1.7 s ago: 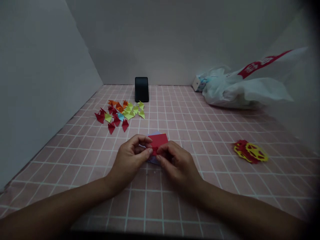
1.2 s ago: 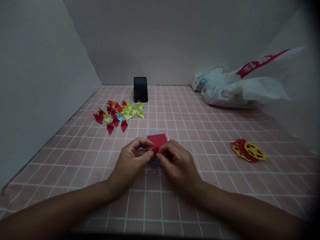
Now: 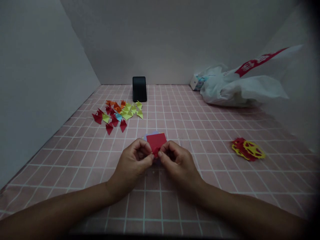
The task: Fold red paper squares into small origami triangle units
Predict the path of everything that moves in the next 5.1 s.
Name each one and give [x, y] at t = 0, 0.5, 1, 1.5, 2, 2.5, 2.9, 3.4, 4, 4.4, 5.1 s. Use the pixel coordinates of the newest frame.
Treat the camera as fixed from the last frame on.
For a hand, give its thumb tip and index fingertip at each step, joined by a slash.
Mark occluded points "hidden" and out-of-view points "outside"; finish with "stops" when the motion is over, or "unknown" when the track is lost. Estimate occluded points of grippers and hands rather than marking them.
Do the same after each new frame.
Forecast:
folded red origami paper: [156, 153] [155, 154] [156, 151] [155, 153] [155, 152] [154, 154] [156, 151] [155, 158] [156, 161] stops
left hand: [157, 154]/[150, 153] [157, 156]/[151, 150] [156, 153]/[151, 143] [156, 154]/[151, 143] [155, 153]/[151, 142] [155, 155]/[152, 145] [157, 151]/[153, 153] [154, 158]/[150, 158] [156, 160]/[153, 161] stops
right hand: [160, 153]/[162, 158] [157, 155]/[158, 152] [157, 151]/[161, 150] [156, 154]/[159, 152] [155, 154]/[161, 151] [153, 157]/[160, 155] [154, 154]/[161, 152] [156, 155]/[158, 160] [158, 158]/[161, 164] stops

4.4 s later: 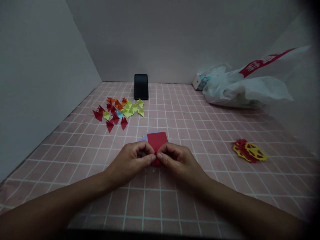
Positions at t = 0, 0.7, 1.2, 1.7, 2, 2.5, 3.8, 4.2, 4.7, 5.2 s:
folded red origami paper: [157, 161] [157, 162] [157, 161] [156, 162] [157, 163] [156, 162] [156, 156] [155, 156] [155, 155] [155, 150]
left hand: [156, 157]/[154, 159] [156, 159]/[154, 161] [155, 158]/[154, 160] [155, 159]/[154, 163] [156, 159]/[154, 163] [154, 156]/[152, 162] [157, 154]/[156, 151] [156, 154]/[155, 152] [154, 152]/[154, 152] [153, 148]/[152, 145]
right hand: [158, 155]/[160, 162] [158, 157]/[159, 163] [158, 156]/[160, 163] [159, 157]/[159, 164] [161, 158]/[164, 165] [159, 157]/[161, 164] [160, 154]/[158, 158] [160, 153]/[159, 158] [161, 152]/[159, 156] [157, 154]/[154, 152]

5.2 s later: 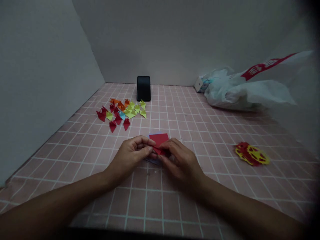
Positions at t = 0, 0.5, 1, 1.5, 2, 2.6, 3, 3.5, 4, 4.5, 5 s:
folded red origami paper: [157, 151] [159, 151] [158, 151] [159, 152] [160, 155] [160, 157] [159, 156] [156, 156] [156, 155] [158, 162] [158, 157]
left hand: [155, 149]/[155, 145] [157, 149]/[156, 149] [155, 152]/[155, 149] [154, 152]/[154, 155] [157, 153]/[157, 155] [156, 152]/[154, 159] [158, 151]/[154, 158] [158, 147]/[154, 154] [159, 149]/[156, 157] [160, 164]/[154, 168] [160, 157]/[155, 162]
right hand: [159, 155]/[157, 153] [162, 150]/[159, 152] [161, 154]/[160, 156] [162, 153]/[164, 159] [164, 151]/[164, 153] [161, 153]/[166, 161] [162, 152]/[168, 160] [159, 155]/[165, 162] [158, 157]/[164, 163] stops

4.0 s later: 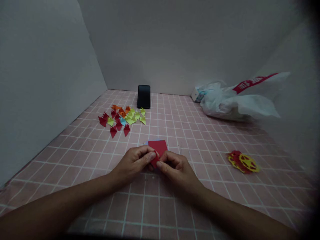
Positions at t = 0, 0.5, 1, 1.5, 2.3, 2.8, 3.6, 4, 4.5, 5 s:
folded red origami paper: [155, 161] [157, 168] [157, 163] [154, 164] [157, 164] [157, 162] [159, 164] [160, 162] stops
left hand: [158, 155]/[155, 163] [158, 169]/[152, 173] [158, 163]/[154, 168] [158, 169]/[148, 172] [156, 159]/[148, 169] [158, 165]/[154, 170] [161, 170]/[155, 177] [160, 168]/[156, 179] [160, 169]/[153, 179] [161, 165]/[161, 173]
right hand: [157, 163]/[162, 169] [156, 162]/[163, 171] [158, 159]/[164, 170] [157, 164]/[162, 174] [159, 158]/[164, 172] [161, 159]/[167, 174] [161, 161]/[167, 174] [160, 162]/[169, 174] [160, 164]/[169, 178] [162, 157]/[166, 170]

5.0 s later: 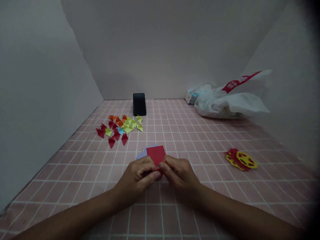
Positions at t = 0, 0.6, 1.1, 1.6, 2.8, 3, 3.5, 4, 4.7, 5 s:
folded red origami paper: [158, 168] [156, 163] [154, 174] [155, 169] [158, 167] [155, 163] stops
left hand: [159, 173]/[160, 181] [156, 165]/[154, 172] [157, 166]/[152, 177] [155, 165]/[152, 169] [156, 165]/[154, 166] [153, 162]/[152, 162] [155, 164]/[153, 163] [152, 164]/[156, 166] [150, 163]/[154, 166] [150, 164]/[154, 168]
right hand: [159, 164]/[165, 177] [155, 167]/[163, 173] [154, 176]/[155, 187] [158, 169]/[157, 181] [157, 164]/[159, 170] [160, 160]/[161, 166] [160, 166]/[162, 168] [157, 165]/[159, 165] [158, 166]/[159, 169] [158, 169]/[159, 176]

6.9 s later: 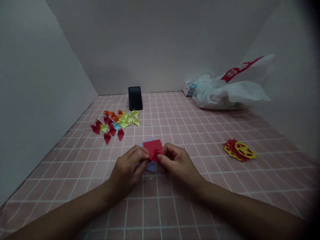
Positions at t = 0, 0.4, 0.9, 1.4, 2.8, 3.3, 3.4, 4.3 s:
folded red origami paper: [155, 156] [153, 156] [154, 162] [152, 167] [155, 171] [154, 171] [154, 171] [152, 173]
left hand: [146, 159]/[151, 161] [146, 157]/[149, 156] [153, 160]/[152, 159] [150, 161]/[151, 161] [152, 161]/[151, 163] [151, 161]/[151, 164] [151, 161]/[151, 164] [148, 162]/[148, 166]
right hand: [157, 155]/[163, 160] [157, 158]/[157, 159] [154, 165]/[160, 177] [154, 155]/[161, 170] [151, 160]/[157, 165] [152, 162]/[157, 167] [152, 162]/[157, 168] [149, 165]/[155, 169]

